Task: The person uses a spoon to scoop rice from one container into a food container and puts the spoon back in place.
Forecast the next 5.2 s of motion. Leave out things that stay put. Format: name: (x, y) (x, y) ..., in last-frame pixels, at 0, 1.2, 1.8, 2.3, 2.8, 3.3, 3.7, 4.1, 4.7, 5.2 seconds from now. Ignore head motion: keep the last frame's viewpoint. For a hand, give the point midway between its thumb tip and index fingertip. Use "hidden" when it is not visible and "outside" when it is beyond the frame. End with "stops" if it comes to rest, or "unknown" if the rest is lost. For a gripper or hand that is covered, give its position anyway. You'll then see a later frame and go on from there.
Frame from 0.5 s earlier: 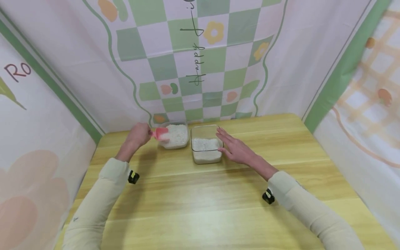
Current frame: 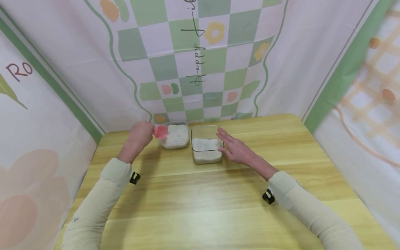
pink plastic scoop: (160, 132) (199, 135) (206, 144) (208, 145) (207, 146) (204, 142) (201, 141) (194, 138) (175, 134) (165, 134)
left hand: (158, 134) (197, 135) (211, 143) (210, 143) (209, 146) (204, 142) (199, 141) (191, 140) (173, 137) (165, 138)

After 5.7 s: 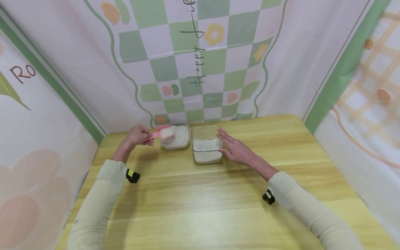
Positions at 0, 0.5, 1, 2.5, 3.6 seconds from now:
pink plastic scoop: (161, 133) (161, 131) (162, 129) (170, 126) (203, 140)
left hand: (161, 137) (160, 135) (161, 135) (167, 131) (202, 132)

